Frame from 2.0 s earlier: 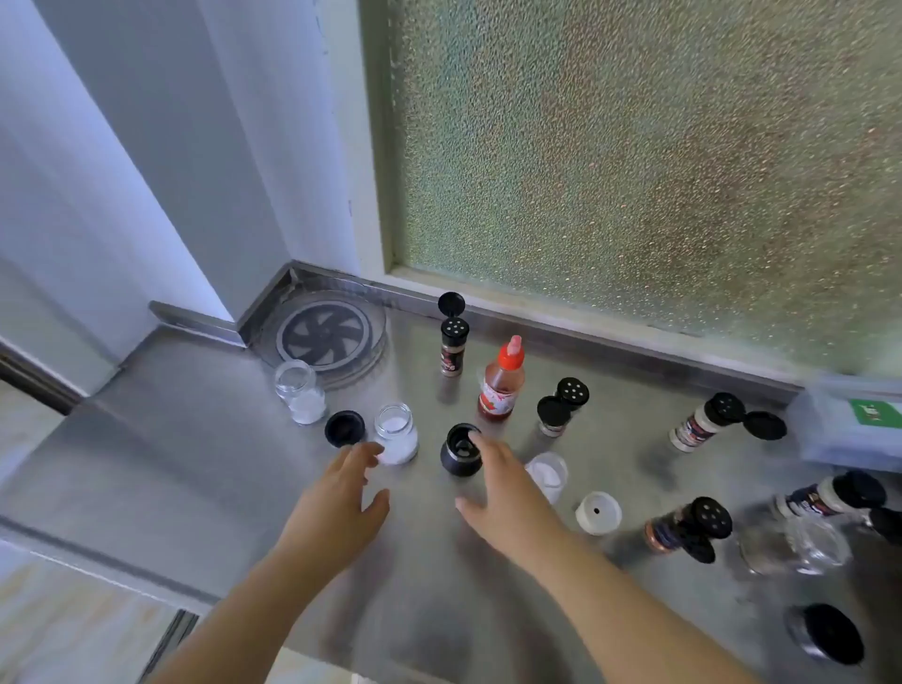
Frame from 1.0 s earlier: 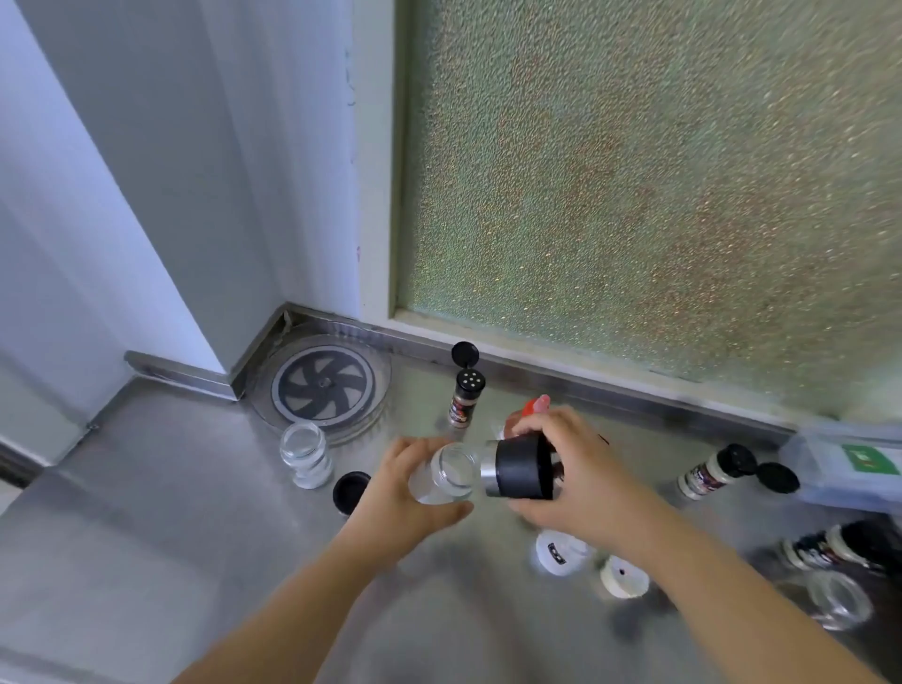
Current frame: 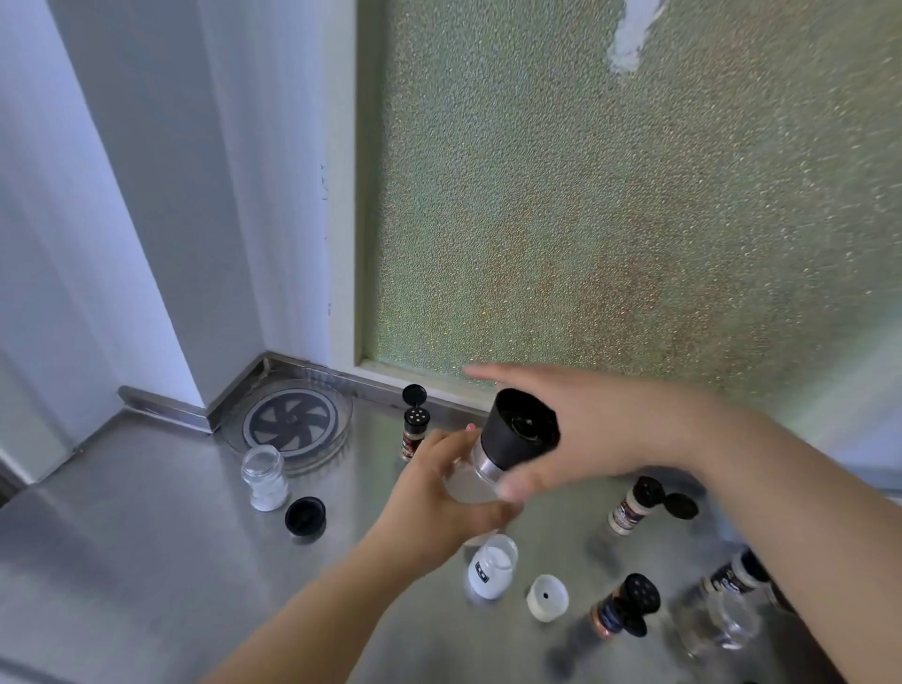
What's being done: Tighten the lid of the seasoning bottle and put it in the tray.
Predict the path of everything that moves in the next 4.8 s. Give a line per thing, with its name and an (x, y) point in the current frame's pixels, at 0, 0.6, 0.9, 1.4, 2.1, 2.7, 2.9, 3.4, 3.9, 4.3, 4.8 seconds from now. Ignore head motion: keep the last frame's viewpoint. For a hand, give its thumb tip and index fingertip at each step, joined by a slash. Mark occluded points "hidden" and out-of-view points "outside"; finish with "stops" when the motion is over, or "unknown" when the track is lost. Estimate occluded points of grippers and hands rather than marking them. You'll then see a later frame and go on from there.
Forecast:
glass grinder jar with white seasoning: (474, 479) (488, 459) (489, 458) (494, 461) (488, 417) (491, 421) (485, 413) (495, 432) (487, 423) (468, 430) (430, 436)
black grinder top: (516, 432) (533, 404) (534, 406) (531, 402) (524, 354) (532, 347) (526, 334) (547, 364) (540, 369) (515, 385) (473, 403)
left hand: (527, 512)/(511, 447) (548, 486)/(527, 425) (541, 483)/(523, 428) (548, 481)/(527, 442) (544, 438)/(526, 400) (551, 440)/(531, 387) (537, 423)/(507, 364) (548, 455)/(533, 381) (538, 447)/(520, 377) (515, 460)/(493, 388) (478, 473)/(463, 406)
right hand: (488, 486)/(460, 374) (493, 443)/(473, 366) (508, 428)/(476, 361) (542, 433)/(514, 308) (495, 412)/(504, 356) (510, 411)/(496, 361) (478, 380)/(496, 340) (516, 414)/(510, 302) (495, 395)/(516, 339) (486, 422)/(472, 354) (458, 437)/(434, 375)

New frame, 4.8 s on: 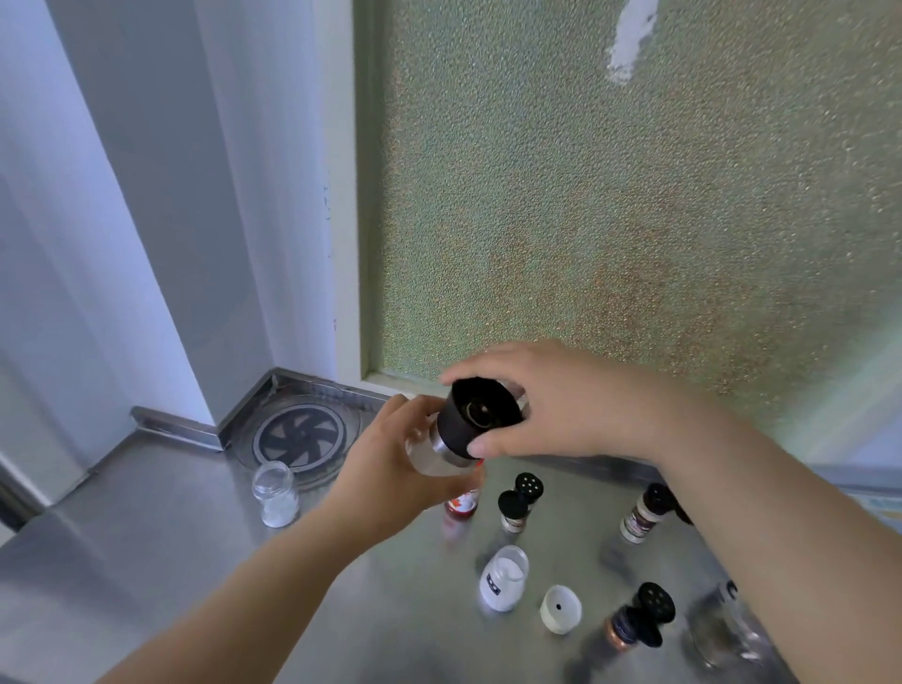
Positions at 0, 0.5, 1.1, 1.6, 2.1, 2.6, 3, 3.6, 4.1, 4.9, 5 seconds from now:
glass grinder jar with white seasoning: (435, 450) (408, 455) (279, 407) (263, 431) (271, 448) stops
black grinder top: (476, 416) (433, 404) (294, 370) (262, 399) (263, 412) stops
glass shaker jar: (276, 494) (276, 494) (276, 494) (276, 494) (276, 494) (269, 491) (350, 438) (470, 420) (493, 421) (509, 418) (506, 417)
steel shaker lid with black lining: (314, 532) (314, 532) (314, 532) (314, 532) (314, 532) (321, 502) (380, 414) (496, 382) (524, 394) (535, 373) (534, 374)
left hand: (484, 485)/(467, 419) (454, 476)/(429, 419) (295, 418)/(269, 370) (211, 439)/(215, 399) (267, 504)/(265, 455) (281, 509)/(280, 465) (383, 464)/(380, 407) (502, 448)/(505, 397) (539, 447)/(527, 391) (558, 442)/(537, 377) (556, 443)/(536, 383)
right hand: (463, 450)/(438, 390) (388, 411)/(434, 385) (269, 430)/(276, 390) (246, 429)/(261, 414) (293, 454)/(290, 435) (309, 517)/(308, 477) (381, 442)/(358, 373) (492, 412)/(445, 364) (474, 372)/(546, 390) (533, 433)/(471, 344) (530, 419)/(493, 370)

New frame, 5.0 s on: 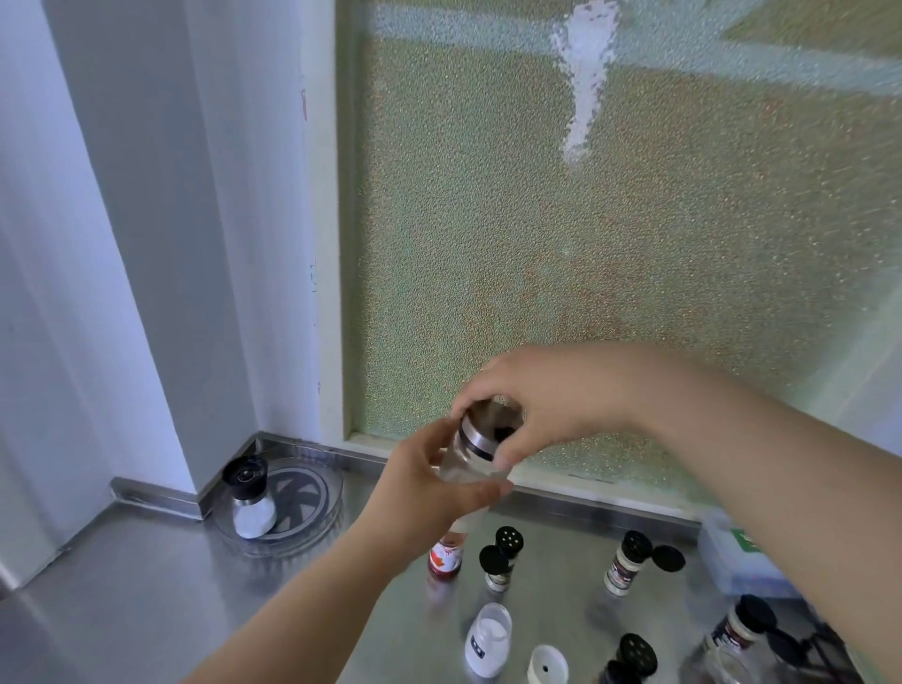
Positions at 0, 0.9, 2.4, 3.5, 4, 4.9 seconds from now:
glass shaker jar: (471, 467) (449, 459) (379, 485) (270, 505) (271, 515) (279, 523)
steel shaker lid with black lining: (490, 427) (459, 413) (380, 446) (277, 474) (269, 487) (275, 497)
left hand: (513, 488)/(495, 435) (486, 469)/(468, 415) (413, 492)/(389, 447) (301, 507)/(285, 469) (229, 526)/(227, 494) (320, 554)/(327, 525)
right hand: (486, 467)/(455, 425) (444, 439)/(441, 404) (357, 490)/(377, 443) (249, 502)/(279, 467) (258, 509)/(274, 481) (346, 553)/(350, 520)

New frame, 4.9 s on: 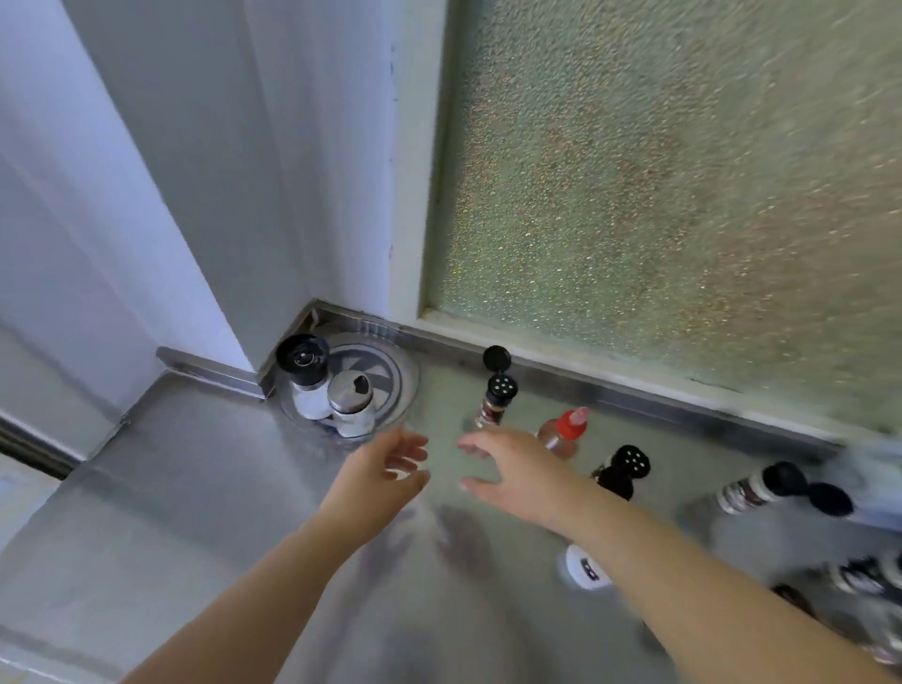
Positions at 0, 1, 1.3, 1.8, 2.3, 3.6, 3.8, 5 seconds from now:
clear seasoning bottle with small black label: (585, 567) (595, 558) (588, 560) (712, 481) (849, 480) (788, 528) (779, 513) (705, 472)
cream plastic lid: hidden (646, 598) (689, 550) (815, 409) outside outside outside (795, 425)
left hand: (425, 478)/(433, 449) (627, 598)/(624, 540) (623, 604)/(619, 541) (801, 544)/(761, 455) outside outside outside/(865, 468) (821, 533)/(764, 443)
right hand: (455, 479)/(452, 434) (683, 596)/(666, 561) (655, 588)/(642, 557) (820, 418)/(815, 367) outside outside/(865, 399) outside (779, 480)/(745, 399)

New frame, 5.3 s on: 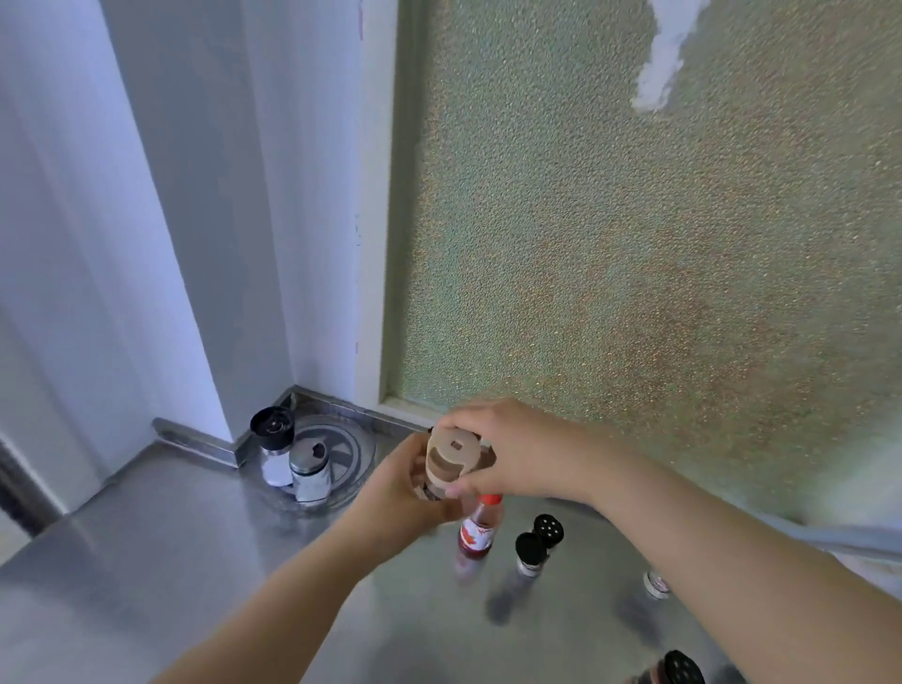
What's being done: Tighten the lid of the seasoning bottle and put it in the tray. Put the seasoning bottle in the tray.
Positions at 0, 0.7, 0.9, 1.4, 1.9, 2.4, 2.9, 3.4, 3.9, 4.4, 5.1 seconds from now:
clear seasoning bottle with small black label: (438, 484) (340, 457) (339, 466) (320, 480) stops
cream plastic lid: (452, 456) (346, 428) (341, 439) (319, 453) stops
sauce bottle with red nozzle cap: (481, 526) (481, 526) (481, 526) (481, 526) (481, 526) (481, 526) (455, 486) (350, 428) stops
brown spice bottle with black flip cap: (429, 469) (429, 469) (429, 469) (429, 469) (429, 469) (429, 469) (429, 469) (429, 469) (429, 469) (429, 469) (446, 427)
left hand: (475, 510)/(458, 457) (311, 500)/(302, 461) (304, 489)/(305, 457) (338, 474)/(344, 446) (569, 580)/(586, 545) (463, 537)/(474, 508) (356, 492)/(359, 462) (285, 456)/(291, 429) (294, 459)/(299, 431) (390, 487)/(390, 461) (455, 449)/(460, 429)
right hand: (437, 498)/(431, 444) (349, 445)/(343, 421) (339, 454)/(335, 421) (376, 460)/(377, 422) (639, 577)/(635, 535) (502, 512)/(513, 458) (447, 457)/(455, 453) (341, 414)/(347, 406) (342, 426)/(351, 408) (441, 470)/(462, 446) (439, 433)/(445, 379)

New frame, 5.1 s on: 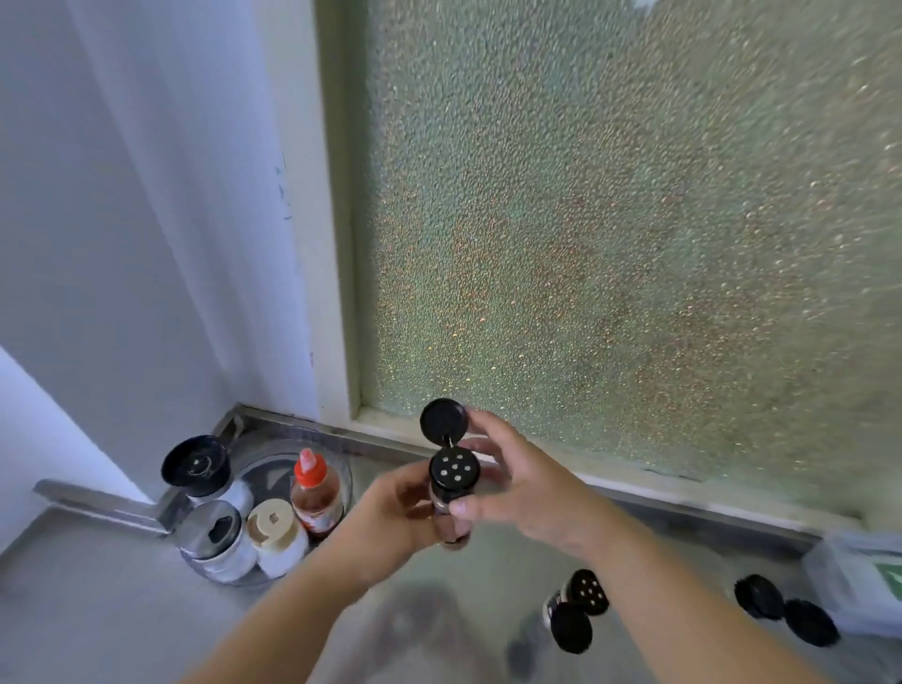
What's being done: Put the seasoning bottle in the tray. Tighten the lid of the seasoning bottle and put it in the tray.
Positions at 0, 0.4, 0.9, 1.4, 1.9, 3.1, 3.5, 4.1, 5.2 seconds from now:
brown spice bottle with black flip cap: (452, 496) (474, 531) (488, 544) (469, 602) (464, 631) (359, 505) (353, 488) (274, 544) (303, 515)
left hand: (470, 532)/(472, 490) (502, 545)/(492, 533) (522, 590)/(505, 533) (500, 631)/(491, 600) (496, 656)/(490, 637) (298, 601)/(321, 533) (234, 633)/(272, 559) (187, 631)/(222, 548) (370, 576)/(382, 542)
right hand: (445, 517)/(445, 421) (473, 510)/(460, 433) (500, 561)/(450, 434) (422, 593)/(545, 565) (436, 668)/(453, 560) (356, 506)/(360, 472) (355, 492)/(353, 454) (294, 542)/(289, 508) (507, 502)/(527, 448)

